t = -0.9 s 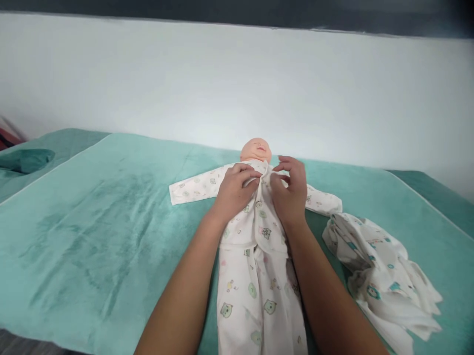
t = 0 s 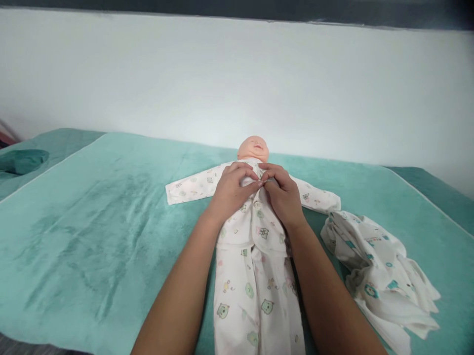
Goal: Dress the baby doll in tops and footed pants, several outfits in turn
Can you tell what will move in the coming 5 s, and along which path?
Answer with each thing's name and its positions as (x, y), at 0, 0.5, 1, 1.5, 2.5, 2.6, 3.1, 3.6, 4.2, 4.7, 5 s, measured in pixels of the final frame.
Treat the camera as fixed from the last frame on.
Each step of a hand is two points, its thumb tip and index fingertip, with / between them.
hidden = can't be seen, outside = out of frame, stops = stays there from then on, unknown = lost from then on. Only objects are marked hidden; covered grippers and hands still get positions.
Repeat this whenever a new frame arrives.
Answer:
left hand: (262, 182)/(259, 183) (258, 202)/(260, 195) (255, 209)/(255, 204) (260, 203)/(258, 201) (264, 199)/(261, 200) (261, 196)/(259, 198) (261, 204)/(264, 198) (259, 202)/(258, 198) (263, 203)/(255, 201) (262, 205)/(255, 199) (257, 203)/(254, 198)
right hand: (267, 184)/(263, 185) (269, 188)/(260, 186) (257, 208)/(257, 203) (254, 197)/(259, 198) (262, 195)/(262, 198) (263, 197)/(265, 201) (261, 191)/(263, 195) (263, 193)/(264, 196) (262, 199)/(264, 202) (260, 189)/(262, 192) (258, 197)/(259, 194)

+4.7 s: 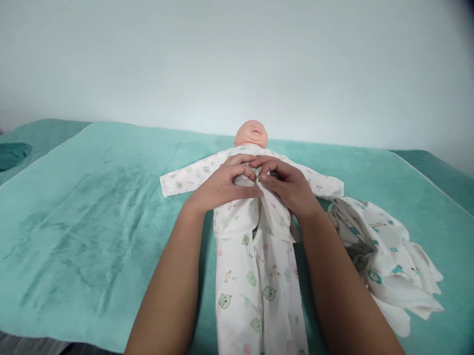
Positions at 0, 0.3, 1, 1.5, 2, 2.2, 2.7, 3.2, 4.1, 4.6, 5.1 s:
white baby top with green prints: (248, 207) (248, 205) (248, 203) (240, 199) (224, 178) (221, 180) (209, 178) (204, 179) (212, 204) (211, 193) (210, 198)
left hand: (262, 194)/(254, 187) (257, 192)/(254, 187) (258, 187)/(253, 187) (254, 175)/(245, 181) (227, 156)/(216, 160) (220, 165)/(213, 159) (192, 171)/(191, 155) unknown
right hand: (260, 177)/(262, 181) (258, 186)/(258, 182) (258, 184)/(262, 186) (283, 165)/(275, 185) (265, 170)/(273, 164) (266, 172)/(271, 162) (276, 174)/(277, 165) (290, 175)/(291, 162) (281, 172)/(280, 158) (306, 177)/(295, 163) (265, 173)/(256, 161)

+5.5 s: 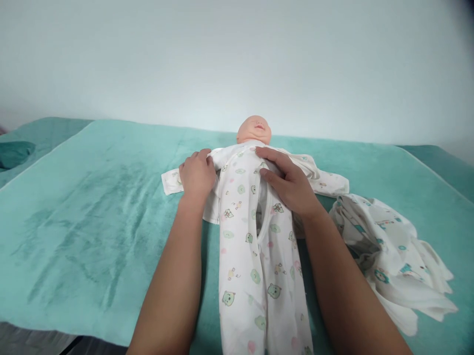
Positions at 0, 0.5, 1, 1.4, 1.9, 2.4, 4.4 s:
baby doll: (254, 131) (254, 131) (250, 133) (252, 133) (279, 128) (260, 128) (243, 126)
white baby top with green prints: (213, 197) (212, 198) (207, 199) (209, 199) (217, 191) (213, 191) (299, 202)
left hand: (208, 159)/(212, 153) (202, 160)/(208, 154) (200, 161)/(206, 155) (200, 160)/(206, 155) (196, 166)/(202, 158) (199, 165)/(207, 152) (253, 141)/(255, 137)
right hand: (262, 171)/(257, 153) (261, 175)/(255, 157) (217, 167)/(216, 162) (213, 166)/(212, 160) (240, 147)/(239, 144) (242, 146)/(235, 143) (302, 144)/(296, 135)

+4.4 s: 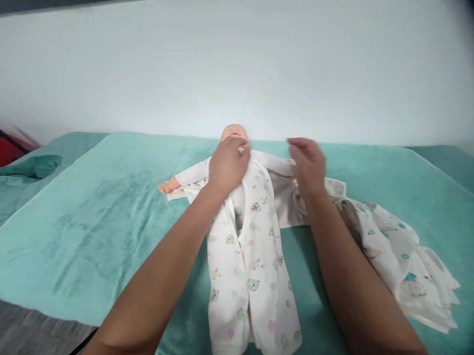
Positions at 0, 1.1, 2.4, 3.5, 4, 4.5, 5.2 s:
baby doll: (236, 138) (230, 162) stops
white baby pants with green prints: (248, 251) (244, 253) (243, 233) (242, 234) (243, 234) (242, 235) (245, 270)
left hand: (246, 151)/(249, 147) (222, 210)/(222, 185) (220, 188)/(212, 186) (219, 188)/(215, 185) (218, 189)/(215, 185) (223, 195)/(218, 184) (220, 252)/(216, 221)
right hand: (295, 152)/(290, 143) (259, 193)/(262, 179) (257, 202)/(256, 178) (252, 201)/(257, 187) (252, 199)/(260, 189) (253, 199)/(259, 189) (270, 234)/(271, 215)

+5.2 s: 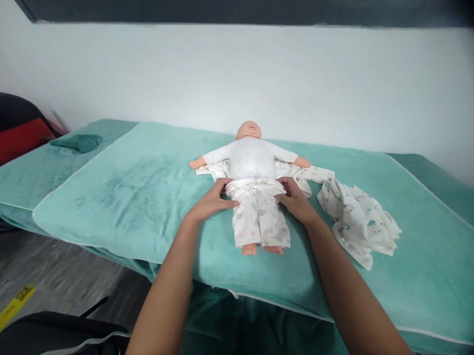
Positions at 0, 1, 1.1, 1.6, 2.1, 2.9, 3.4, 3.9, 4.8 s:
white baby pants with green prints: (258, 211) (254, 219) (256, 221) (260, 234) (251, 249) (255, 277) (256, 251) (246, 237) (209, 222)
left hand: (241, 200)/(237, 184) (239, 241)/(239, 214) (246, 269)/(244, 209) (252, 257)/(252, 226) (241, 300)/(260, 249) unknown
right hand: (275, 195)/(276, 184) (271, 228)/(275, 215) (272, 259)/(272, 216) (274, 255)/(276, 235) (290, 268)/(279, 245) unknown

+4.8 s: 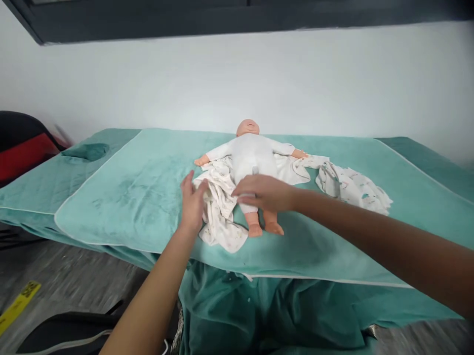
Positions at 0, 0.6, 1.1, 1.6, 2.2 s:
baby doll: (253, 158) (252, 151) (213, 149) (178, 147) (178, 147)
white baby top with green prints: (291, 170) (291, 170) (291, 170) (291, 170) (283, 158)
white baby pants with green prints: (218, 210) (223, 221) (223, 221) (223, 221) (245, 209)
left hand: (211, 183)/(208, 174) (250, 154)/(248, 163) unknown
right hand: (240, 198)/(234, 197) (249, 130)/(252, 135) unknown

